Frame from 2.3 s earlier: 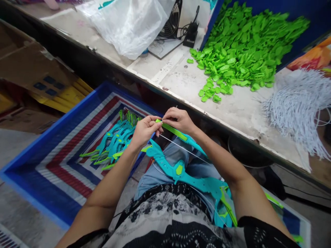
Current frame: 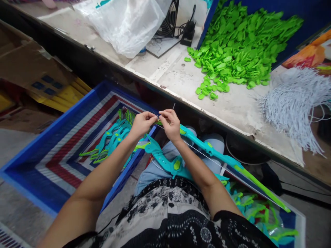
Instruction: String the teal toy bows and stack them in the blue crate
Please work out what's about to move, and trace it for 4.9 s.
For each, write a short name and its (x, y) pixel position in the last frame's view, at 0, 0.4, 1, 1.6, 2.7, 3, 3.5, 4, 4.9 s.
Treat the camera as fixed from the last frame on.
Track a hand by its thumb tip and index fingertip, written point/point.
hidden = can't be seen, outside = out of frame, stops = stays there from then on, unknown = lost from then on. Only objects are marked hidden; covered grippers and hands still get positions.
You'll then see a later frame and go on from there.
white bowstring: (213, 161) (214, 161) (214, 162) (214, 161) (213, 166) (211, 166) (215, 170) stops
right hand: (160, 116)/(156, 115) (158, 116)/(153, 116) (158, 117)/(155, 119) (158, 118)/(155, 120) (157, 119)/(155, 122) (159, 118)/(156, 120) (162, 118)/(160, 119) (159, 119)/(158, 121) (164, 119)/(161, 121)

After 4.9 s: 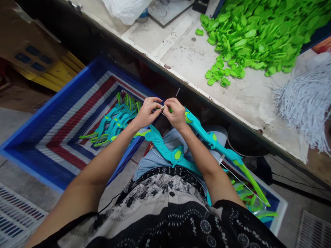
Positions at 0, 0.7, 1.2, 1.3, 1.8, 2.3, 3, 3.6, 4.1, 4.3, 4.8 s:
teal and green toy bow: (214, 139) (212, 141) (210, 145) stops
teal and green toy bow: (177, 156) (177, 156) (173, 160) (172, 158) (188, 172) (189, 173) (189, 174) (184, 179) (186, 176) (188, 174) (183, 178)
white bowstring: (220, 164) (217, 166) (197, 160) stops
white bowstring: hidden hidden hidden hidden (157, 173) (163, 173) (163, 172) (161, 172) (166, 161) (168, 160) (173, 171)
left hand: (163, 110)/(163, 111) (154, 114)/(153, 113) (155, 146)/(152, 149) (152, 145)/(151, 148) (126, 141)/(129, 140) (132, 127)/(132, 128) (134, 126)/(129, 121) (139, 123)/(137, 119) (142, 121)/(144, 118) (145, 116)/(148, 118) (131, 106)/(130, 104)
right hand: (166, 106)/(163, 108) (162, 108)/(163, 111) (136, 139)/(132, 133) (138, 139)/(131, 131) (149, 146)/(142, 131) (150, 147)/(143, 134) (149, 147)/(143, 132) (141, 115)/(139, 112) (161, 75)/(165, 81) (168, 66)/(166, 74) (136, 115)/(137, 119)

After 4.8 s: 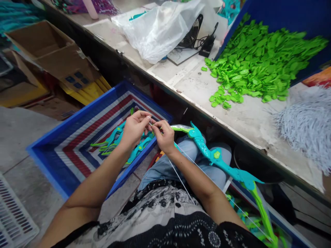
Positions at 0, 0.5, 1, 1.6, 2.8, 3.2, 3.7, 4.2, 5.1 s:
teal and green toy bow: (216, 156) (216, 156) (216, 156) (216, 156) (218, 156) (213, 164) (204, 154) (203, 155) (106, 129)
teal and green toy bow: (190, 185) (191, 183) (191, 181) (192, 182) (197, 185) (200, 168) (195, 159) (201, 160) (106, 135)
white bowstring: (212, 180) (212, 180) (212, 180) (212, 180) (212, 180) (228, 146) hidden hidden hidden
white bowstring: (180, 178) (182, 179) (182, 174) (178, 177) (170, 182) (170, 182) hidden hidden hidden
left hand: (152, 118)/(151, 117) (158, 122)/(156, 124) (158, 124)/(158, 122) (161, 127)/(161, 128) (187, 177)/(193, 174) (195, 158)/(204, 148) (194, 146)/(199, 140) (199, 149)/(200, 147) (102, 134)/(101, 130)
right hand: (154, 125)/(154, 129) (158, 122)/(154, 117) (159, 121)/(157, 123) (163, 126)/(161, 129) (212, 157)/(208, 150) (213, 145)/(211, 146) (208, 171)/(212, 156) (209, 171)/(208, 157) (147, 105)/(148, 96)

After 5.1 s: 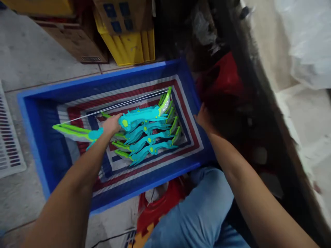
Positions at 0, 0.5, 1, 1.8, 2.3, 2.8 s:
teal and green toy bow: (128, 118) (139, 112) (138, 112) (137, 109) (141, 107) hidden
teal and green toy bow: (125, 124) (137, 120) (137, 121) (142, 120) (142, 120) hidden
left hand: (121, 123)/(122, 114) (136, 120)/(134, 115) (136, 121)/(136, 115) (136, 115)/(132, 107) (140, 117)/(136, 110) (175, 169)/(175, 166)

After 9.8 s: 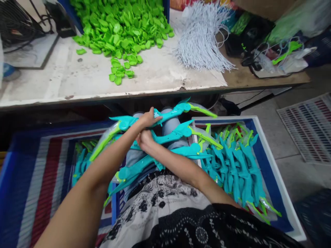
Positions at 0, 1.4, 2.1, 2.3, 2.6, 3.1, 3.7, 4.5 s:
small green plastic cap: hidden (156, 80) (157, 114) (157, 115) (159, 117) hidden hidden hidden
small green plastic cap: hidden hidden hidden hidden hidden hidden (149, 77) (158, 117)
left hand: (160, 117)/(153, 107) (155, 116)/(154, 107) (157, 109)/(157, 113) (157, 109)/(157, 113) (159, 113)/(158, 111) (160, 119)/(159, 112) (161, 121)/(158, 121) (161, 115)/(156, 120)

